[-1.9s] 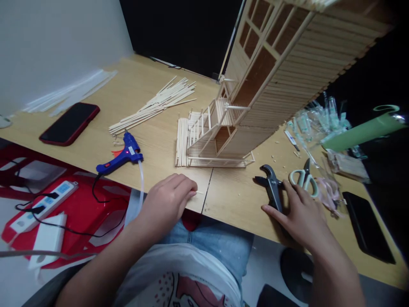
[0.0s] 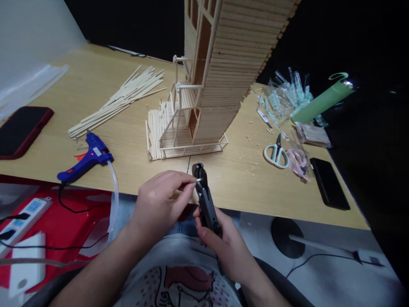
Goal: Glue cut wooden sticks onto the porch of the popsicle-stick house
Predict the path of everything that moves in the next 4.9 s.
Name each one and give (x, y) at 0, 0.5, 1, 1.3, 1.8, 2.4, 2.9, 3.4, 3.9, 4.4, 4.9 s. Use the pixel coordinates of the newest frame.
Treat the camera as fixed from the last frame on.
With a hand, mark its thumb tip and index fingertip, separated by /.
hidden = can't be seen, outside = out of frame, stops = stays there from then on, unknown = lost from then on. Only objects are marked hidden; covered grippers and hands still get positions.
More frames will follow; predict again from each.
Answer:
black cutting pliers: (206, 203) (204, 205) (206, 205) (211, 207) (255, 182) (255, 177) stops
short wooden stick: (197, 180) (197, 182) (197, 184) (202, 186) (178, 174) (157, 169) (151, 162) (149, 157) (150, 153) stops
left hand: (193, 183)/(196, 185) (192, 186)/(196, 187) (194, 188)/(196, 188) (198, 188)/(202, 188) (176, 178)/(181, 174) (154, 171)/(157, 166) (146, 166)/(145, 158) (144, 160)/(141, 158) (144, 154)/(147, 153) (143, 154)/(146, 153) (148, 154)/(150, 153)
right hand: (196, 225)/(195, 220) (195, 224)/(194, 222) (196, 219)/(198, 227) (197, 218)/(202, 231) (239, 190)/(251, 189) (215, 173)/(218, 164) (159, 161)/(157, 164) (156, 151)/(155, 154) (154, 149)/(154, 155) stops

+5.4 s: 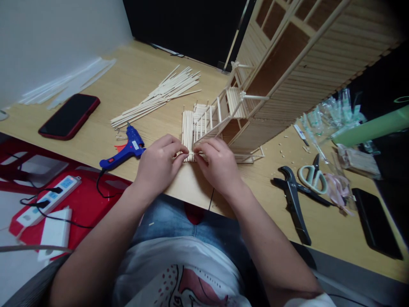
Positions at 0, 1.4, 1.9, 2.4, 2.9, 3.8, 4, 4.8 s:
left hand: (185, 154)/(188, 154) (183, 152)/(184, 153) (184, 153)/(182, 154) (185, 153)/(182, 155) (185, 153)/(182, 155) (134, 145)/(129, 139) (130, 153)/(124, 144) (125, 164)/(136, 160)

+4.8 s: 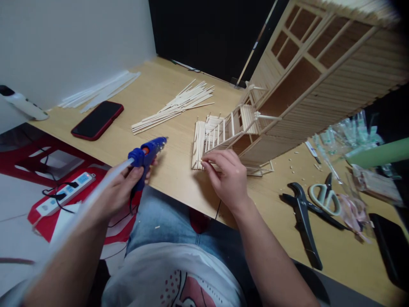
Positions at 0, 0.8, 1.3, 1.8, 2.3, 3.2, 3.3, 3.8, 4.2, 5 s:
short wooden stick: (203, 161) (209, 168) (208, 168) (209, 167) (216, 165) (217, 161) (217, 161) (216, 162) (215, 160) (207, 158)
blue hot glue gun: (146, 157) (168, 184) (166, 184) (166, 183) (165, 185) (166, 184) (167, 184) (167, 184) (164, 182) (138, 166)
left hand: (145, 167)/(152, 163) (177, 192)/(177, 199) (176, 192)/(173, 200) (175, 192)/(173, 198) (170, 190)/(172, 200) (171, 191)/(174, 199) (170, 191)/(174, 198) (172, 187)/(173, 198) (169, 190)/(171, 199) (147, 167)/(137, 173)
right hand: (205, 162)/(201, 163) (209, 171)/(208, 168) (209, 171)/(207, 168) (208, 170)/(207, 167) (218, 165)/(216, 163) (217, 162)/(216, 163) (217, 163)/(216, 163) (217, 163)/(217, 163) (215, 162)/(215, 166) (210, 158)/(208, 160)

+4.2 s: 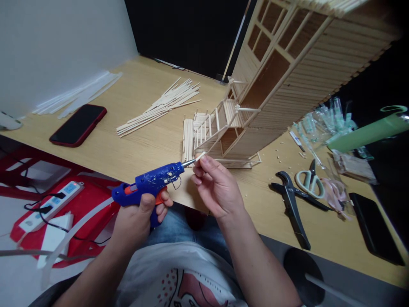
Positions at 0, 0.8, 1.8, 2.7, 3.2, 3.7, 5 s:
short wooden stick: (200, 156) (194, 155) (187, 158) (188, 158) (188, 159) (188, 159) (196, 158)
blue hot glue gun: (151, 182) (125, 170) (140, 168) (140, 167) (140, 168) (141, 168) (137, 170)
left hand: (156, 190)/(161, 200) (135, 170)/(126, 176) (144, 177)/(140, 160) (145, 178)/(139, 161) (145, 178)/(140, 161) (144, 177)/(140, 161) (191, 162)/(191, 157)
right hand: (200, 158)/(201, 162) (197, 155)/(195, 156) (193, 157)/(189, 161) (199, 157)/(195, 164) (198, 156)/(196, 164) (196, 156)/(196, 162) (204, 164)/(199, 159)

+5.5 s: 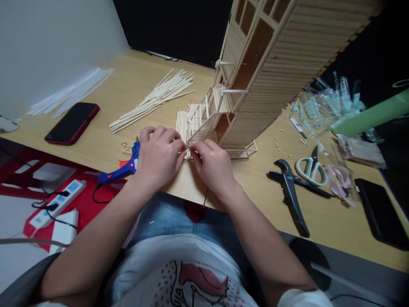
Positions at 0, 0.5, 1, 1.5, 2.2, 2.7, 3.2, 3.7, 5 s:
short wooden stick: (189, 149) (188, 148) (188, 148) (184, 151) (179, 153) (184, 150) (189, 150) (189, 149) (181, 151)
left hand: (185, 149)/(185, 152) (184, 149)/(186, 151) (185, 149)/(187, 152) (173, 154)/(172, 147) (174, 154)/(174, 156) (177, 151)/(176, 151) (185, 151)/(183, 151) (185, 150)/(184, 151) (169, 154)/(167, 158)
right hand: (194, 150)/(191, 152) (193, 150)/(191, 152) (193, 150)/(191, 152) (192, 152)/(189, 149) (182, 150)/(183, 153) (195, 152)/(191, 148) (193, 151)/(191, 151) (193, 151)/(191, 151) (190, 160)/(186, 158)

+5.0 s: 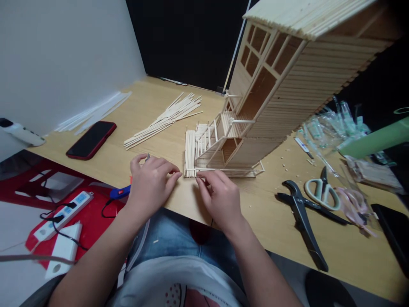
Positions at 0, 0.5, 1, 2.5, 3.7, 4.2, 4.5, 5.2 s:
short wooden stick: (191, 170) (185, 170) (250, 185) stops
blue hot glue gun: (124, 190) (124, 190) (124, 190) (124, 190) (124, 190) (124, 190) (124, 190) (142, 181)
popsicle-stick house: (270, 104) (270, 104) (270, 104) (264, 109) (231, 97) (234, 90) (242, 91) (243, 98)
left hand: (180, 172)/(177, 176) (173, 173)/(172, 177) (180, 182)/(180, 183) unknown
right hand: (200, 179)/(195, 176) (190, 170)/(188, 173) (215, 193)/(210, 193) (270, 183)/(274, 178) (264, 142)/(265, 142) (296, 202)/(287, 191) (284, 209)/(284, 193) (259, 213)/(253, 208)

